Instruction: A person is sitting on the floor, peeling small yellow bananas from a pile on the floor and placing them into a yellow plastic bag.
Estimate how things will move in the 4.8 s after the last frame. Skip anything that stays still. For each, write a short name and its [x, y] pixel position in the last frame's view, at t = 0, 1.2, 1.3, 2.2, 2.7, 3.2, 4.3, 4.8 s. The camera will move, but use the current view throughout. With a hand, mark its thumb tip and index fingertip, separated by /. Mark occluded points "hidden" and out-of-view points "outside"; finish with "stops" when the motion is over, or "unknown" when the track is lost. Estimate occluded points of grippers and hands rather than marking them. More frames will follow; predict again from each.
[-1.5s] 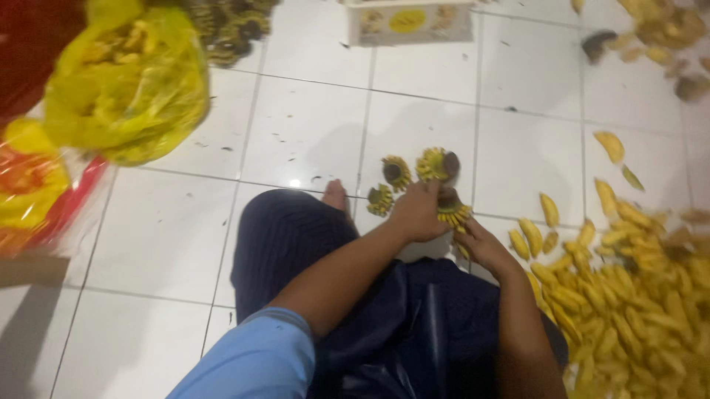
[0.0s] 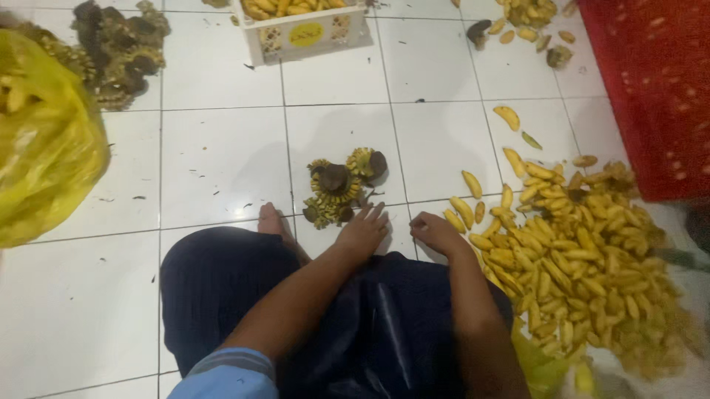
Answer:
banana stalk piece with thick brown stem: [367, 165] [367, 165] [367, 165] [290, 159] [234, 156] [241, 156] stops
small curved banana crown: [318, 168] [318, 168] [318, 168] [262, 151] [209, 136] stops
round banana crown with dark stem: [335, 184] [335, 184] [335, 184] [256, 193] [218, 202] stops
left hand: [382, 244]/[385, 236] [362, 235]/[359, 231] [379, 223]/[385, 205] [314, 197]/[319, 172] [281, 173]/[271, 153] [419, 240]/[408, 240] [437, 260]/[436, 250] [430, 266]/[430, 260]
right hand: [410, 237]/[413, 232] [411, 227]/[413, 228] [412, 226]/[412, 226] [413, 230]/[414, 227] [416, 230]/[412, 226] [423, 204]/[419, 218] [574, 207]/[590, 171] [582, 206]/[592, 186]

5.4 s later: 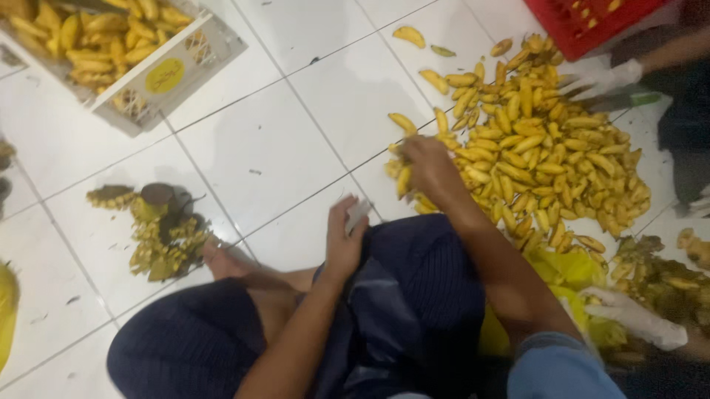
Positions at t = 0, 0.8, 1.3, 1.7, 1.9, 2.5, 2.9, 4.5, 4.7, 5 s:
small bunch of yellow bananas: [402, 170] [320, 209] [330, 200] [325, 202] [310, 197] [305, 198] [302, 195] [288, 205] stops
left hand: [366, 223]/[354, 206] [335, 209]/[320, 213] [318, 213]/[321, 202] [313, 212]/[314, 198] [305, 212]/[302, 200] [312, 213]/[302, 204] [311, 211]/[299, 206] outside outside outside
right hand: [421, 170]/[400, 155] [332, 205]/[323, 201] [335, 177]/[328, 184] [332, 191]/[326, 185] [329, 212]/[336, 197] [324, 214]/[325, 202] [325, 215]/[327, 203] [354, 216]/[369, 224] unknown

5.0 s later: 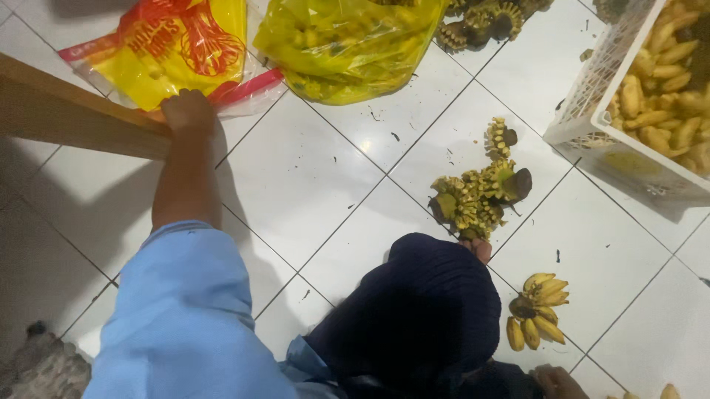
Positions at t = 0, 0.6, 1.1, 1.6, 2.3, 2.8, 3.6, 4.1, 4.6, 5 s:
single small yellow banana: [515, 334] [515, 334] [515, 334] [515, 334] [515, 334] [515, 334] [515, 334] [515, 334] [515, 334] [530, 329]
red and yellow printed plastic packet: [177, 53] [282, 36] outside outside hidden hidden hidden hidden hidden hidden
left hand: [210, 121]/[200, 109] [205, 27]/[197, 27] outside [503, 378]/[532, 365] [513, 337]/[491, 305] outside/[534, 385] [522, 378]/[507, 364] [527, 360]/[515, 345] [502, 385]/[493, 377] [523, 375]/[512, 369]

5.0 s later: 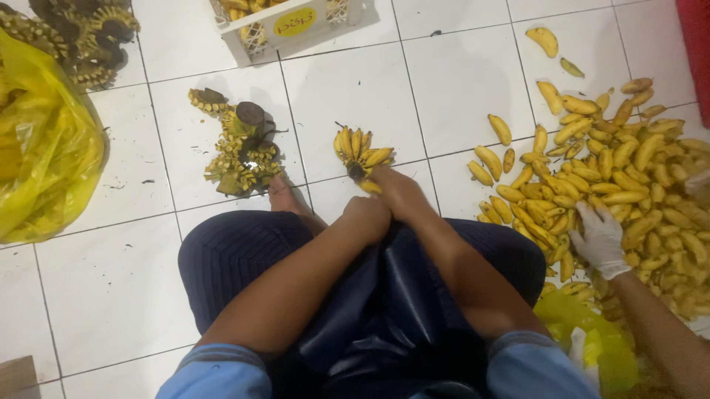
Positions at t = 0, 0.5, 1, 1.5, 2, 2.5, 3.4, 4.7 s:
single small yellow banana: [371, 186] [391, 157] [387, 158] [385, 161] [385, 157] [419, 164] [433, 168] [433, 168]
left hand: [383, 221]/[380, 224] [378, 175]/[381, 163] [392, 170]/[384, 165] [390, 176]/[382, 173] [385, 166]/[378, 169] [418, 221]/[410, 226] [388, 262]/[376, 255] [426, 293]/[434, 229]
right hand: [373, 198]/[370, 181] [391, 171]/[393, 153] [406, 158]/[400, 159] [407, 156]/[408, 157] [394, 169]/[389, 153] [420, 173]/[424, 164] [399, 252]/[412, 236] [448, 227]/[461, 232]

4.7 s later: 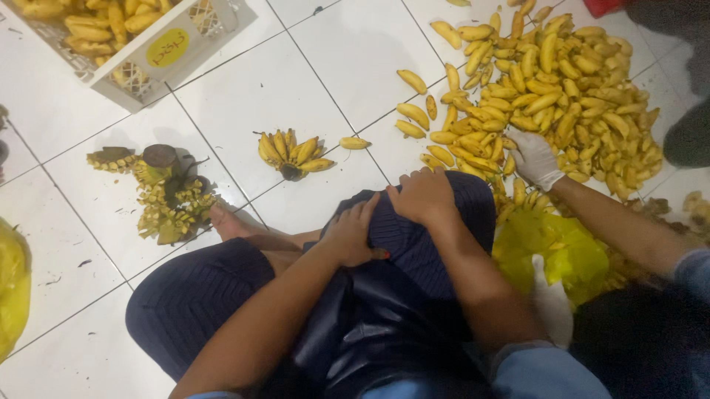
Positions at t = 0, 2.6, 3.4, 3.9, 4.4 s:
single small yellow banana: [355, 143] [334, 155] stops
left hand: [391, 261]/[378, 199] [397, 217]/[400, 202] [344, 217]/[329, 215] [392, 209]/[371, 167] [353, 208]/[343, 200]
right hand: [389, 192]/[406, 192] [340, 149]/[347, 147] stops

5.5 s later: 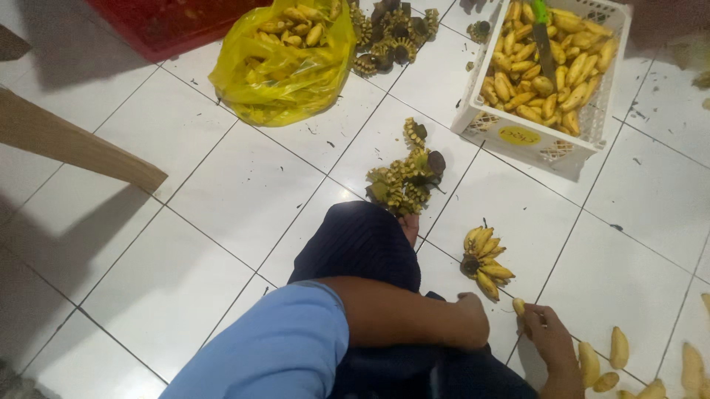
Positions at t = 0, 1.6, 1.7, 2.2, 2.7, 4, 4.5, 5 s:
left hand: [473, 345]/[471, 343] outside/[533, 386] outside/[530, 387] unknown

